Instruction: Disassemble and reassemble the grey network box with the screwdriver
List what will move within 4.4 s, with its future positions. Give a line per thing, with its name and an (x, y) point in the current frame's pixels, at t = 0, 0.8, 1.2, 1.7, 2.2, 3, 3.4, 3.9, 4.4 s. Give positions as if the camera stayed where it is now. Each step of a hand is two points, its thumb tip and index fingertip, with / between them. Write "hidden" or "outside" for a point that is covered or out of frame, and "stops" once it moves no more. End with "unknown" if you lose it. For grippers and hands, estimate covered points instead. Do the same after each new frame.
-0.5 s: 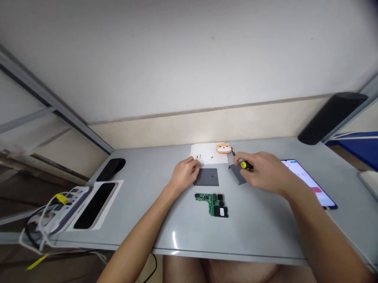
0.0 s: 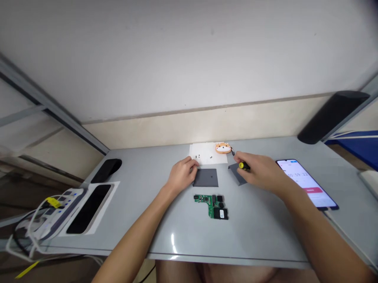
black and yellow screwdriver: (243, 166) (246, 167) (253, 169) (234, 173) (237, 171) (227, 181) (243, 172) (220, 209) (223, 187)
grey box cover with red lettering: (241, 175) (241, 175) (244, 172) (230, 174) (233, 175) (234, 173) (239, 174) stops
green circuit board: (214, 205) (214, 205) (214, 205) (214, 205) (214, 205) (214, 205) (214, 205) (213, 204) (213, 180)
left hand: (192, 167)/(198, 168) (192, 167)/(198, 169) (197, 169)/(198, 172) (192, 169)/(193, 175) (191, 167)/(193, 173) (192, 160)/(194, 166) (192, 162)/(191, 169) (194, 167)/(188, 177) (194, 173)/(187, 181)
right hand: (242, 168)/(237, 167) (237, 164)/(238, 175) (244, 178)/(237, 163) (225, 179)/(223, 167) (228, 179)/(225, 168) (220, 186)/(216, 176) (237, 179)/(228, 169) (224, 224)/(216, 211) (219, 189)/(215, 184)

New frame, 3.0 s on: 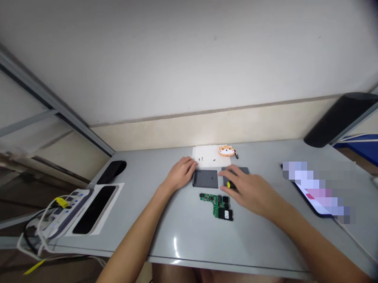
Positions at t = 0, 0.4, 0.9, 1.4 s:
black and yellow screwdriver: (231, 185) (247, 176) (223, 213) (227, 190)
green circuit board: (219, 205) (219, 205) (217, 207) (217, 184)
left hand: (195, 163)/(197, 169) (195, 164)/(194, 172) (197, 169)/(191, 180) (198, 176)/(190, 184)
right hand: (223, 189)/(219, 179) (241, 182)/(231, 172) (228, 228)/(220, 215) (222, 193)/(218, 187)

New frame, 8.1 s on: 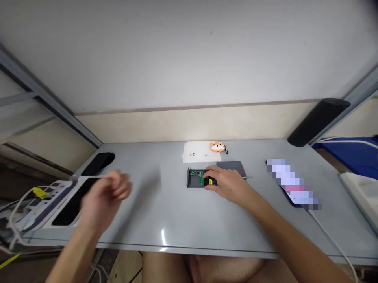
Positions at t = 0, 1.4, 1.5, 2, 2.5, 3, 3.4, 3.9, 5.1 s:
black and yellow screwdriver: (213, 182) (217, 180) (217, 179) (237, 162) (225, 159) (221, 160) (229, 155) (236, 161) (229, 166)
tiny black screw: (205, 156) (205, 156) (205, 156) (205, 156) (205, 156) (205, 154) (207, 153) (207, 167) (202, 175)
left hand: (119, 181)/(126, 191) (195, 174)/(199, 169) (198, 180)/(202, 169) (204, 185)/(208, 168) (205, 185)/(209, 172) (205, 185)/(209, 173) (205, 185)/(208, 173) (205, 184)/(208, 173) (200, 175)/(202, 177)
right hand: (208, 185)/(204, 181) (210, 182)/(205, 176) (211, 182)/(206, 176) (230, 156)/(222, 156) (219, 157)/(219, 159) (214, 160)/(215, 160) (225, 150)/(223, 155) (238, 149)/(232, 160) (226, 154)/(224, 167)

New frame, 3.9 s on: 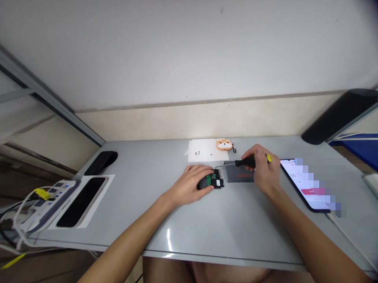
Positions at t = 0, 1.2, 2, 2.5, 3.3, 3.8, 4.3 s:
black and yellow screwdriver: (248, 162) (241, 168) (241, 168) (237, 160) (235, 156) (232, 160) (230, 161)
tiny black screw: (215, 167) (209, 176) (209, 176) (210, 176) (209, 173) hidden hidden
left hand: (213, 186)/(216, 174) (207, 176)/(209, 178) (207, 177)/(209, 178) (208, 177)/(210, 178) (207, 174)/(209, 175) (214, 185)/(216, 173) (214, 186)/(217, 174)
right hand: (251, 149)/(243, 161) (238, 155)/(235, 169) (239, 154)/(235, 169) (235, 152)/(238, 154) (239, 148)/(234, 147) (229, 156)/(226, 155) (227, 158)/(225, 156)

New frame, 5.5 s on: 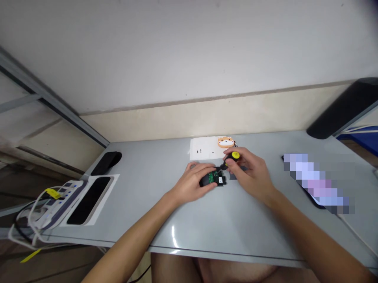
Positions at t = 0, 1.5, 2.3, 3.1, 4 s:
black and yellow screwdriver: (229, 160) (229, 153) (225, 155) (232, 157) (232, 151)
left hand: (217, 184)/(219, 171) (215, 183)/(215, 177) stops
right hand: (224, 159)/(223, 157) (235, 132)/(223, 141) (229, 136)/(223, 144) (233, 135)/(237, 148) (238, 130)/(231, 141)

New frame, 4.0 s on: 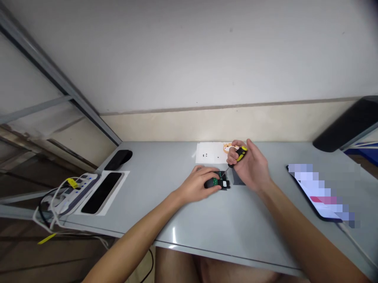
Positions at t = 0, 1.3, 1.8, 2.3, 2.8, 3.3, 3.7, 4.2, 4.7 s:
black and yellow screwdriver: (237, 156) (233, 160) (236, 148) (233, 150) (230, 153) (228, 155) (227, 158) (225, 158) (213, 154)
tiny black screw: (218, 157) (218, 157) (218, 157) (209, 160) (206, 164) (207, 168) (208, 172) (207, 173) (206, 174)
left hand: (221, 188)/(221, 183) (221, 187)/(220, 183) (222, 186)/(220, 182) (203, 165)/(203, 160) (204, 165)/(206, 165) (200, 167)/(205, 163) (197, 170)/(205, 172) stops
right hand: (244, 138)/(237, 148) (238, 142)/(230, 148) (238, 143)/(235, 145) (240, 140)/(235, 145) (236, 142)/(230, 148) (230, 146)/(228, 153) (228, 148)/(227, 155) (226, 149)/(225, 156) (207, 146)/(212, 153)

